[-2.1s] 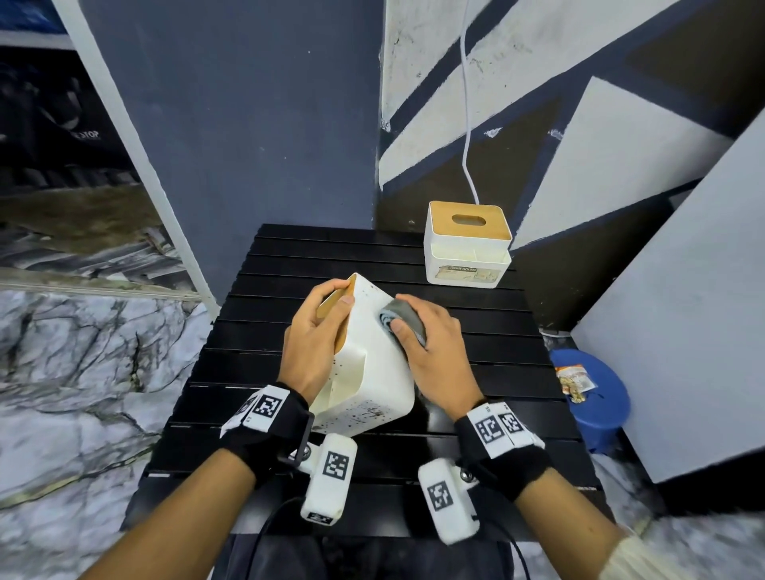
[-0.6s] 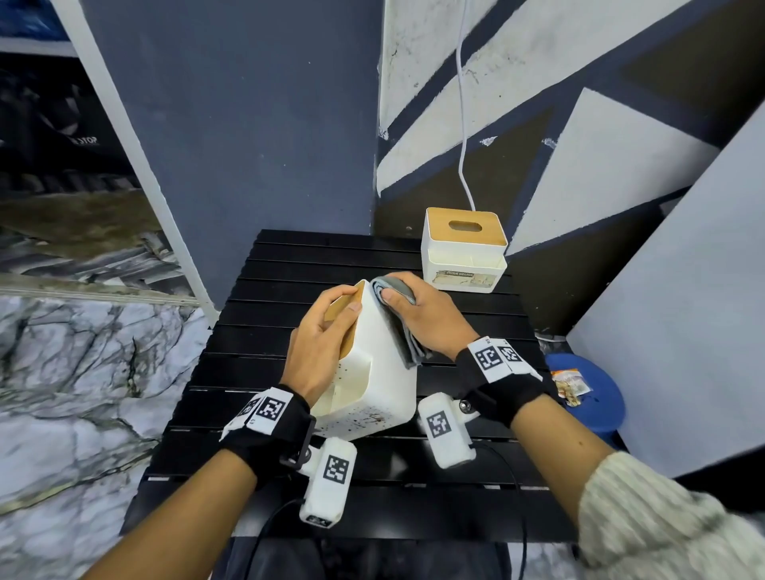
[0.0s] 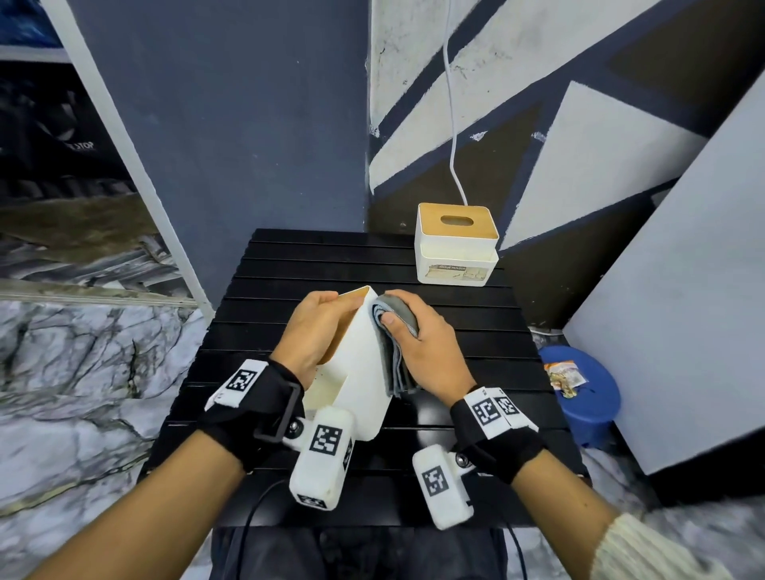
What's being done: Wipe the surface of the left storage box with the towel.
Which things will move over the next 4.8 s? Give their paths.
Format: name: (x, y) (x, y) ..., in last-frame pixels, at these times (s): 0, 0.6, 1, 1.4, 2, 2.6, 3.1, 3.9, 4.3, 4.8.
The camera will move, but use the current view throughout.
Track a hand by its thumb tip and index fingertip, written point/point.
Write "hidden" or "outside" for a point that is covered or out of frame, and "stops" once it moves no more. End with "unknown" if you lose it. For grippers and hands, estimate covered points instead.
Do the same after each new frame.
white storage box with wooden lid: (350, 362) (340, 341) (337, 345) (336, 345) (336, 345) (335, 345) (337, 346) (345, 347) stops
gray towel: (396, 341) (388, 332) (370, 359) (354, 367) (352, 362) (338, 349) (347, 345) (374, 349) (379, 327) (371, 318)
left hand: (362, 289)/(350, 298) (333, 307)/(332, 281) (323, 311)/(322, 291) (311, 300)/(320, 283) (312, 302)/(322, 286) (317, 302)/(325, 284) (320, 302)/(329, 285) (330, 302)/(338, 288) stops
right hand: (386, 312)/(384, 296) (374, 306)/(367, 289) (361, 355)/(358, 322) (343, 378)/(345, 338) (338, 370)/(340, 337) (325, 346)/(329, 318) (336, 336)/(338, 312) (363, 351)/(367, 321) (369, 327)/(372, 301) (362, 315)/(364, 291)

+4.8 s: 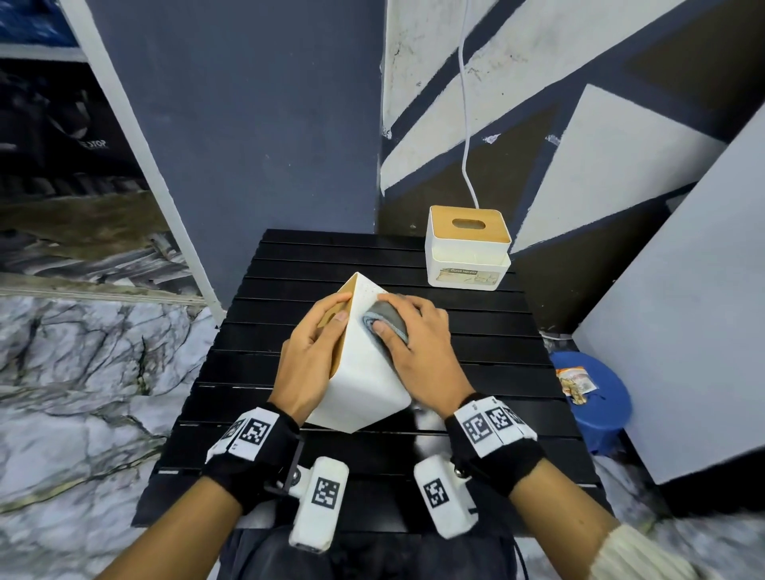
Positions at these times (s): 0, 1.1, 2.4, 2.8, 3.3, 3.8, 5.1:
gray towel: (385, 323) (401, 314) (383, 311) (398, 311) (398, 362) (384, 377) (362, 355)
left hand: (344, 307)/(354, 291) (342, 308)/(353, 293) (343, 287)/(347, 290) (346, 295)/(351, 279) (346, 327)/(344, 308) (343, 319)/(345, 308) (343, 317)/(348, 311)
right hand: (376, 319)/(378, 295) (392, 311)/(391, 292) (360, 277)/(362, 274) (381, 271)/(380, 269) (385, 357)/(384, 325) (373, 383)/(379, 346) (351, 352)/(355, 318)

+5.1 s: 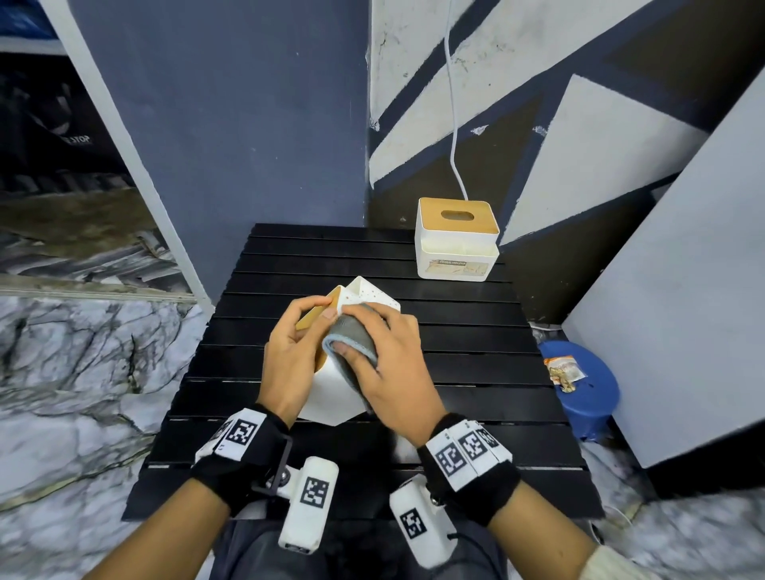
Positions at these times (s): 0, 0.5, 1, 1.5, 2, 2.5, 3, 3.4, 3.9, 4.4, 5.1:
white storage box with wooden lid: (345, 352) (345, 352) (348, 352) (350, 352) (349, 354) (348, 355) (351, 354) (340, 356) (330, 336) (321, 352) (329, 350)
gray towel: (349, 344) (351, 330) (368, 316) (372, 312) (364, 307) (356, 309) (392, 305) (389, 312) (387, 315) (380, 358) (356, 358)
left hand: (330, 308)/(335, 302) (331, 306)/(335, 295) (335, 305)/(337, 295) (331, 306)/(335, 295) (334, 306)/(336, 296) (332, 307)/(337, 295) (336, 309)/(337, 299) (340, 295)/(343, 316) (314, 312)/(306, 292) (298, 335)/(294, 313) (302, 318)/(309, 293)
right hand: (338, 342)/(342, 308) (342, 327)/(344, 300) (361, 317)/(362, 291) (362, 311)/(364, 287) (356, 307)/(356, 281) (349, 310)/(348, 282) (381, 297)/(381, 282) (379, 307)/(382, 284) (374, 297)/(377, 267) (365, 351)/(361, 315) (343, 339)/(346, 310)

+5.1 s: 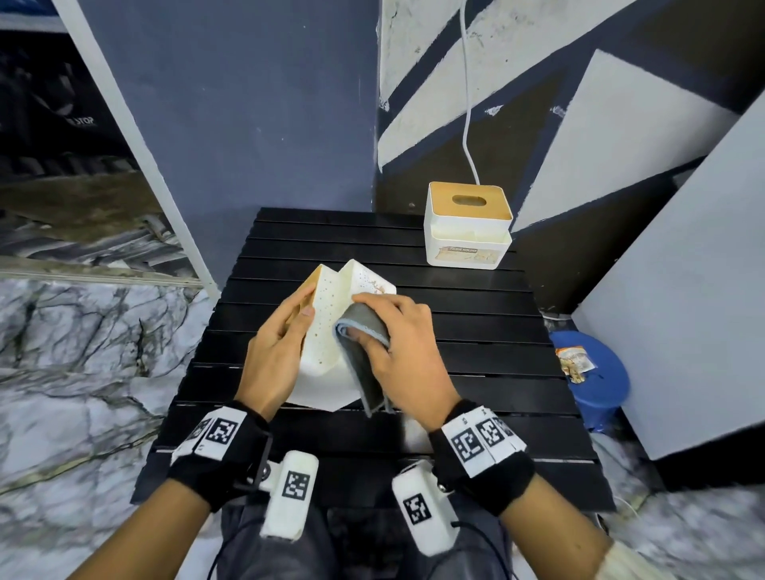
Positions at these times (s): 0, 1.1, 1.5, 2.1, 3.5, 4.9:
white storage box with wooden lid: (337, 338) (338, 340) (339, 341) (349, 342) (357, 351) (350, 352)
gray towel: (365, 347) (365, 302) (361, 316) (379, 287) (427, 310) (402, 319)
left hand: (309, 305)/(316, 279) (305, 305)/(315, 285) (310, 307)/(318, 285) (323, 305)/(330, 283) (359, 317)/(369, 297) (365, 340)/(371, 311)
right hand: (352, 327)/(355, 297) (352, 300)/(357, 275) (354, 314)/(356, 284) (371, 284)/(372, 261) (411, 276)/(408, 284) (402, 328)/(403, 297)

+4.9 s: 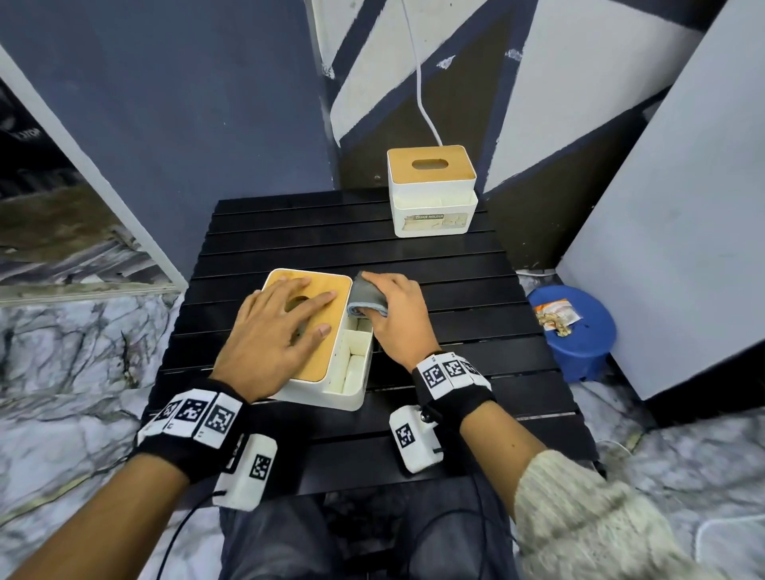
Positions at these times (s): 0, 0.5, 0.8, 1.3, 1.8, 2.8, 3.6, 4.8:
white storage box with wooden lid: (313, 338) (311, 339) (312, 336) (312, 334) (311, 333) (311, 333) (310, 332) (298, 330)
gray towel: (367, 297) (360, 318) (361, 309) (355, 328) (349, 333) (351, 346) (356, 341) (468, 398)
left hand: (325, 324)/(332, 293) (324, 325)/(332, 295) (326, 320)/(331, 292) (324, 317)/(329, 289) (322, 316)/(325, 290) (321, 315)/(324, 290) (319, 314)/(324, 289) (313, 360)/(312, 314)
right hand: (368, 306)/(365, 274) (361, 331)/(357, 295) (356, 317)/(355, 283) (355, 344)/(361, 300) (361, 349)/(351, 310) (339, 359)/(343, 335) (344, 348)/(341, 324) (324, 315)/(313, 280)

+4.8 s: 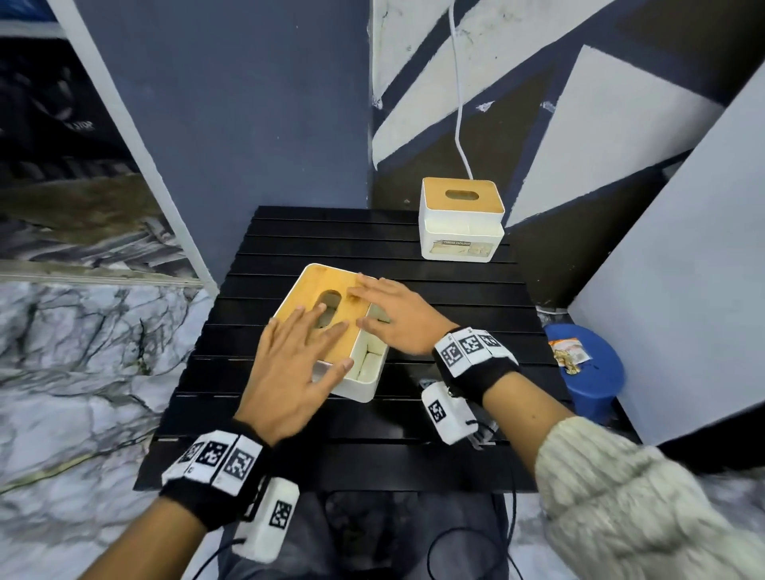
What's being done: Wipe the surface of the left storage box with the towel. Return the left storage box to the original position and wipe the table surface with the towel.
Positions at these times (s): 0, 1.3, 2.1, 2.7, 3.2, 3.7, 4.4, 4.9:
white storage box with wooden lid: (332, 331) (314, 262) (303, 217) (301, 210) stops
gray towel: (482, 433) (482, 433) (482, 433) (482, 433) (482, 433) (466, 397) (386, 324) (390, 320)
left hand: (348, 359)/(347, 318) (289, 297)/(286, 256) (273, 244)/(277, 214) (272, 234)/(276, 204) (267, 239)/(263, 206) (273, 347)/(274, 318) (284, 352)/(284, 319) (282, 355)/(285, 319)
right hand: (358, 321)/(350, 287) (346, 293)/(341, 256) (332, 243)/(328, 211) (330, 233)/(325, 202) (344, 239)/(350, 211) (426, 383)/(426, 345) (375, 334)/(372, 294) (388, 336)/(372, 300)

